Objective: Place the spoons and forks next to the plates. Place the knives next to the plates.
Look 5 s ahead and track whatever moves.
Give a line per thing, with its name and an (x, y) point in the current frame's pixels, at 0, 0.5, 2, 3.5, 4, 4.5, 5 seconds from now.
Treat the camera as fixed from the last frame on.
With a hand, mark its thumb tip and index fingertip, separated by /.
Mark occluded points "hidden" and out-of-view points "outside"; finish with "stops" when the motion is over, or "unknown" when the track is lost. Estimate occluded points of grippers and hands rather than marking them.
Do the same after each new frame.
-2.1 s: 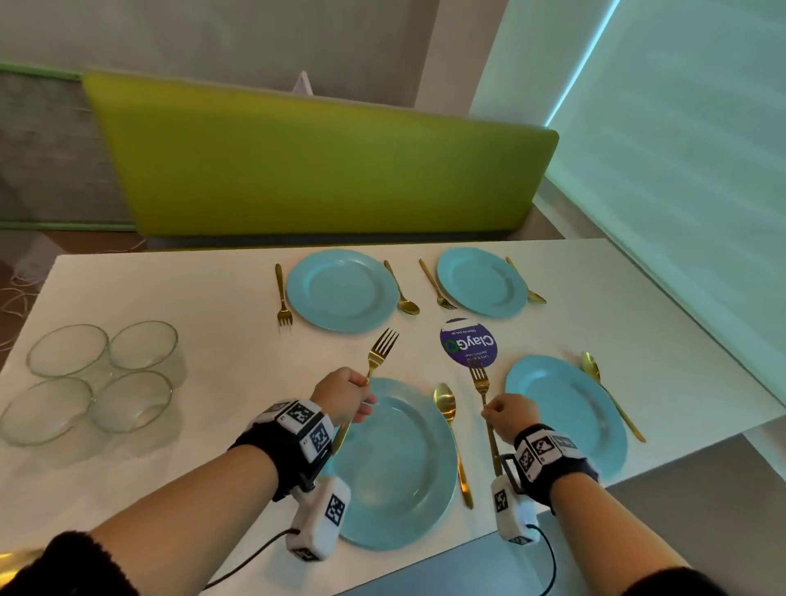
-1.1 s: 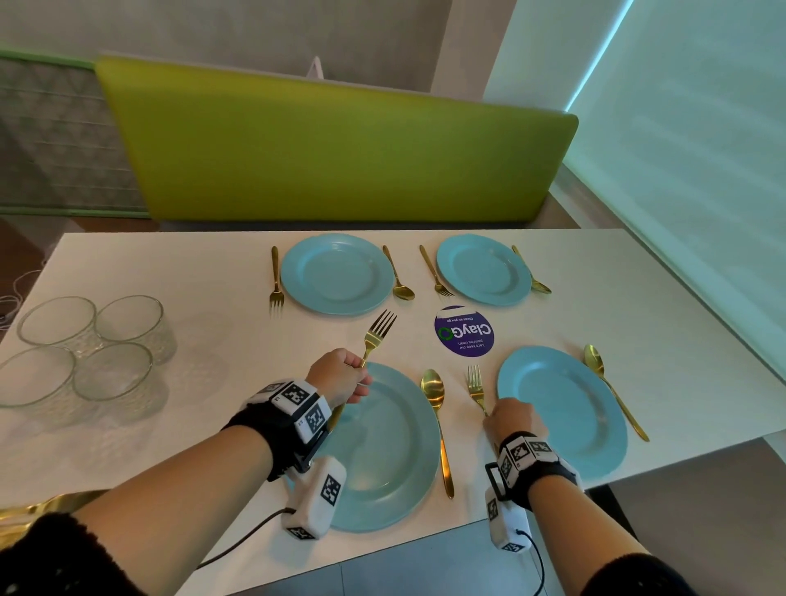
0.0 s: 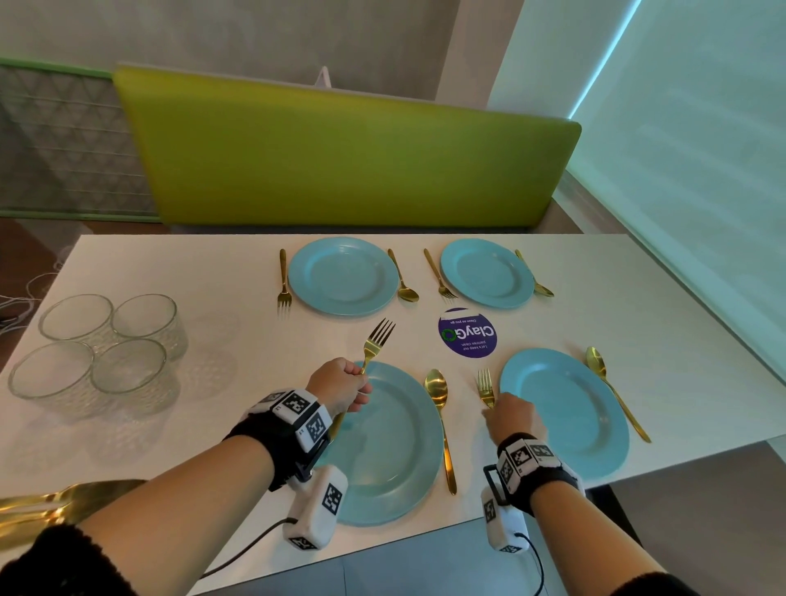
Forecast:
gold fork: (490, 402) (497, 422) stops
gold fork: (364, 369) (311, 407) (276, 432) (260, 431) (263, 438) stops
bunch of gold knives: (59, 505) (59, 505) (59, 505) (39, 520) (40, 509) (72, 484) (141, 456)
left hand: (363, 374)/(365, 375) (316, 412)/(312, 413) (137, 444)/(124, 449) (11, 532)/(42, 494) (5, 515)/(37, 498) (75, 504)/(64, 516) (151, 480)/(152, 484)
right hand: (487, 408)/(498, 408) (309, 421)/(313, 431) (287, 447)/(296, 446) (227, 457)/(247, 457) (209, 482)/(230, 482) (167, 499)/(189, 500) (158, 462)/(162, 479)

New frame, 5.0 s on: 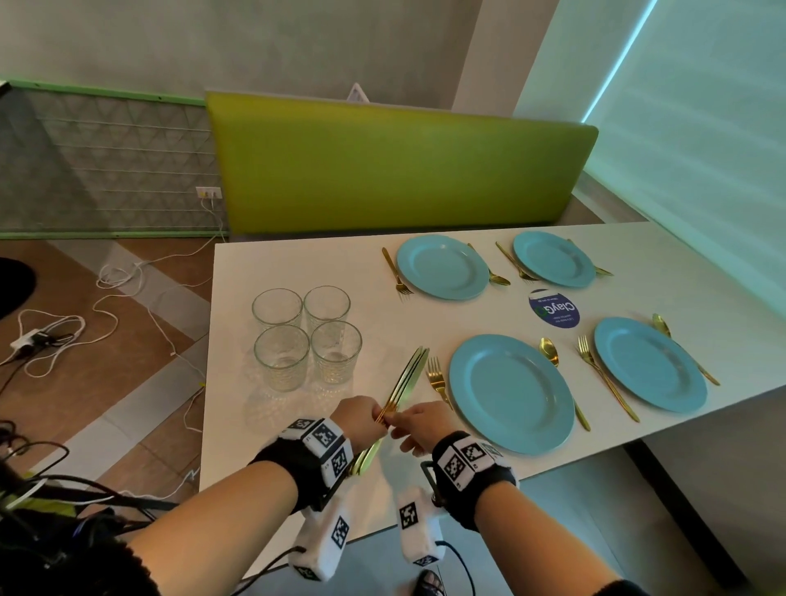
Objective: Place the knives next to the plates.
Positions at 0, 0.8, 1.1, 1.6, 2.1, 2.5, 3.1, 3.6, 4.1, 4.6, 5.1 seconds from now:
bunch of gold knives: (393, 402) (393, 403) (382, 383) (385, 378) (380, 375) (381, 376) (382, 376) (391, 378) stops
gold knife: hidden (408, 406) (430, 412) (424, 399) (429, 396) (431, 398) (432, 399) (436, 407) stops
left hand: (383, 427)/(381, 431) (391, 428)/(391, 427) (379, 404)/(379, 404) (380, 398)/(380, 397) (376, 394)/(375, 392) (377, 395)/(377, 393) (378, 397)/(377, 394) (388, 399)/(388, 399) stops
right hand: (383, 413)/(392, 425) (404, 423)/(401, 426) (430, 423)/(433, 436) (435, 417)/(432, 423) (451, 408)/(452, 411) (451, 412)/(452, 415) (448, 412)/(450, 414) (471, 396)/(479, 407) (452, 421)/(443, 419) (449, 425)/(448, 426) (455, 423)/(453, 425)

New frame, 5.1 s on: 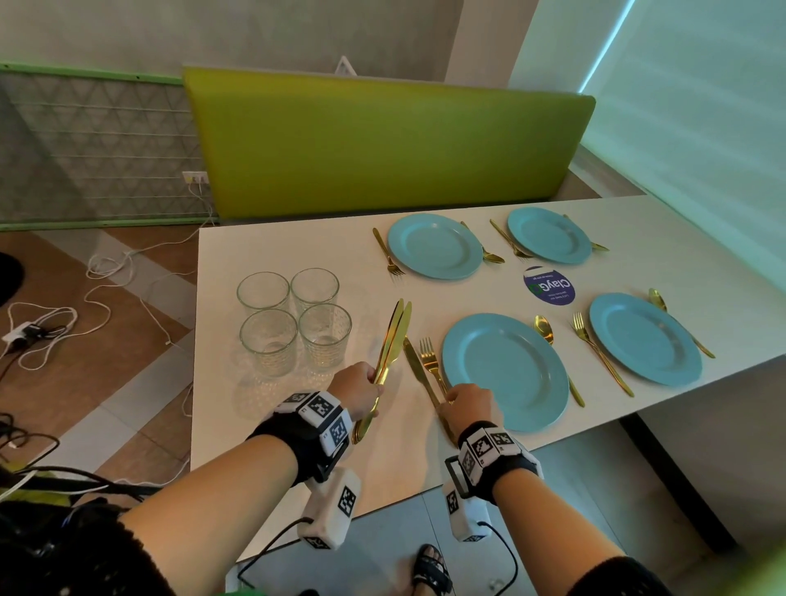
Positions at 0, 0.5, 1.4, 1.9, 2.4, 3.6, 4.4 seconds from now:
bunch of gold knives: (386, 362) (436, 340) (552, 325) (546, 306) (550, 305) (546, 307) (546, 312)
gold knife: (431, 391) (429, 369) stops
gold knife: hidden hidden hidden (590, 349) (565, 351) (567, 350) (562, 321)
left hand: (381, 385)/(379, 380) (435, 359)/(430, 358) (558, 344)/(554, 333) (543, 325)/(542, 321) (550, 324)/(546, 321) stops
right hand: (448, 403)/(447, 405) (471, 364)/(476, 375) (552, 334)/(553, 339) (599, 358)/(600, 364) (589, 362)/(587, 366) (593, 358)/(594, 362) (564, 324)/(553, 317)

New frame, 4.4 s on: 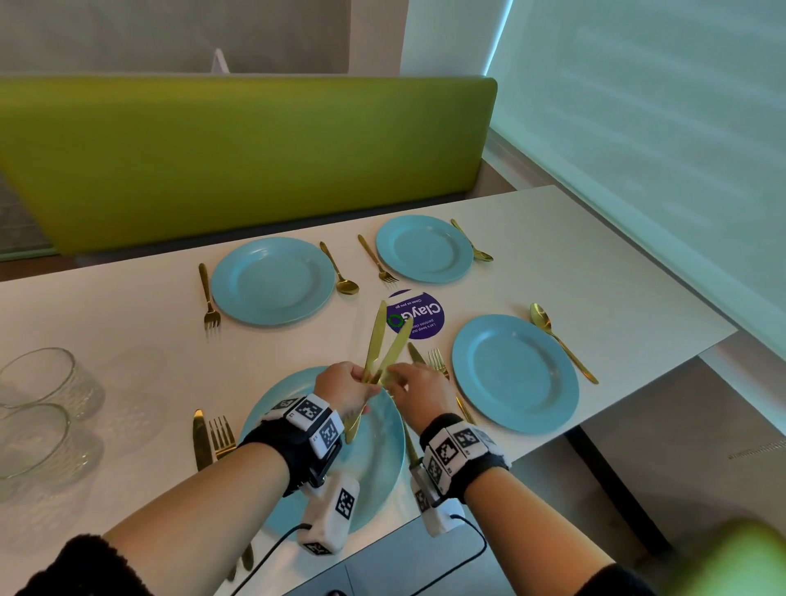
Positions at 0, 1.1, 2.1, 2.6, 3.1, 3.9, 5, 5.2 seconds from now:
gold knife: hidden (325, 312) (347, 263) (354, 246) (354, 248) (367, 271) stops
gold knife: hidden (239, 315) (220, 285) (223, 284) (221, 285) (216, 325) (159, 302) (166, 293)
left hand: (378, 385)/(371, 380) (241, 321)/(248, 326) (227, 289)/(230, 292) (229, 286)/(232, 288) (229, 289)/(231, 290) (195, 347)/(209, 335) outside outside
right hand: (392, 379)/(386, 368) (345, 316)/(343, 318) unknown

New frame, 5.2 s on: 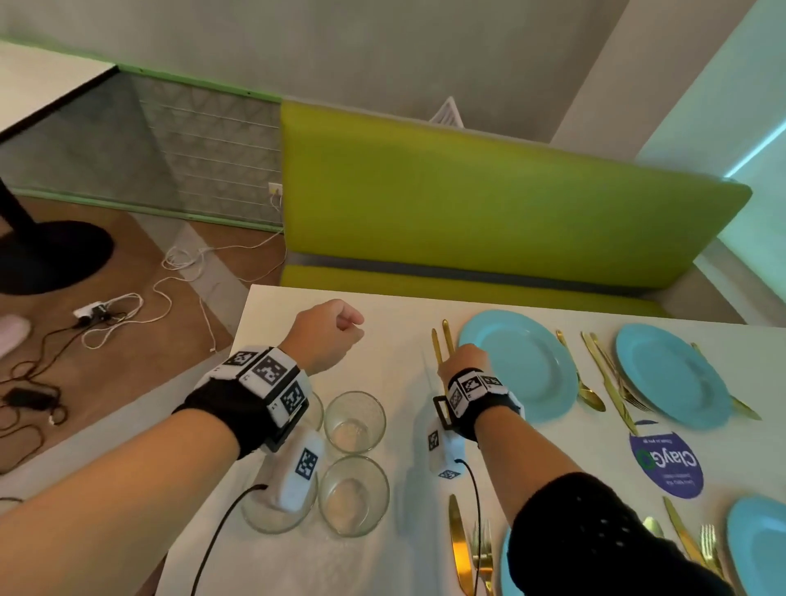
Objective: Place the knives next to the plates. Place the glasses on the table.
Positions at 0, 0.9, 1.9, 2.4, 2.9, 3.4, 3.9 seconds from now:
gold knife: (438, 356) (437, 343) (441, 361) (446, 375) stops
clear drinking glass: (273, 504) (273, 504) (273, 504) (273, 504) (273, 504) (282, 491) (294, 509)
clear drinking glass: (352, 496) (352, 496) (352, 496) (352, 496) (352, 496) (353, 499) (392, 514)
left hand: (359, 325)/(361, 321) (376, 318)/(379, 316) (368, 334)/(372, 332) (396, 485)/(380, 483) (271, 562)/(227, 519) (306, 540)/(268, 457) (312, 556)/(284, 480)
right hand: (452, 366)/(452, 374) (450, 346)/(448, 353) (460, 351)/(459, 357) (407, 496)/(414, 473) (350, 550)/(385, 467) (326, 538)/(374, 461) (362, 548)/(406, 489)

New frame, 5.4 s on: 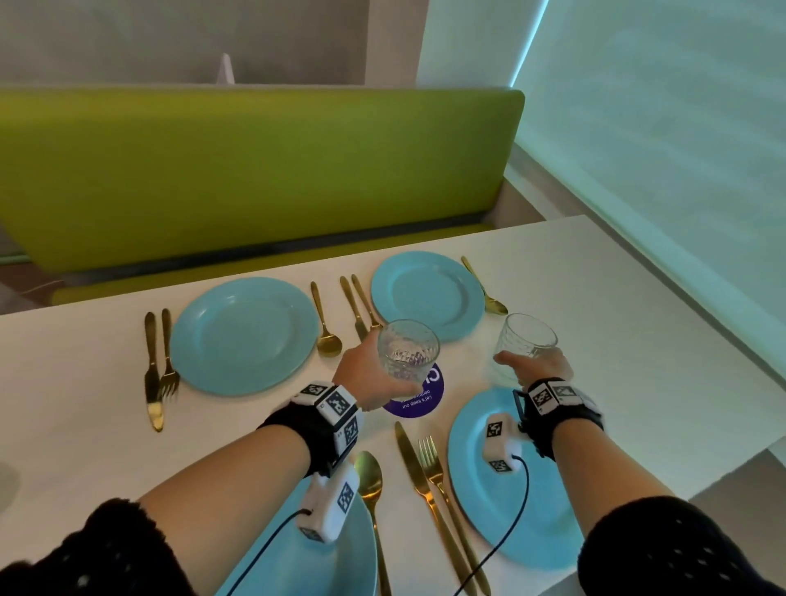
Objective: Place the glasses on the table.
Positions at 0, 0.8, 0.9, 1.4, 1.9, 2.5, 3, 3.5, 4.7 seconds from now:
clear drinking glass: (407, 353) (434, 360) (434, 361) (431, 370) stops
clear drinking glass: outside outside outside outside outside outside outside outside (194, 420)
clear drinking glass: outside outside outside outside outside outside outside outside (353, 395)
left hand: (425, 390)/(392, 337) (450, 394)/(418, 347) (452, 396)/(419, 349) (442, 404)/(416, 352) (386, 406)/(355, 359) (13, 594)/outside outside outside (195, 467)/(183, 400)
right hand: (487, 353)/(520, 365) (497, 357)/(539, 350) (496, 359)/(541, 352) (492, 367)/(546, 356) (483, 388)/(537, 374) (130, 511)/(171, 477) outside/(19, 462) outside/(12, 439) (316, 418)/(376, 396)

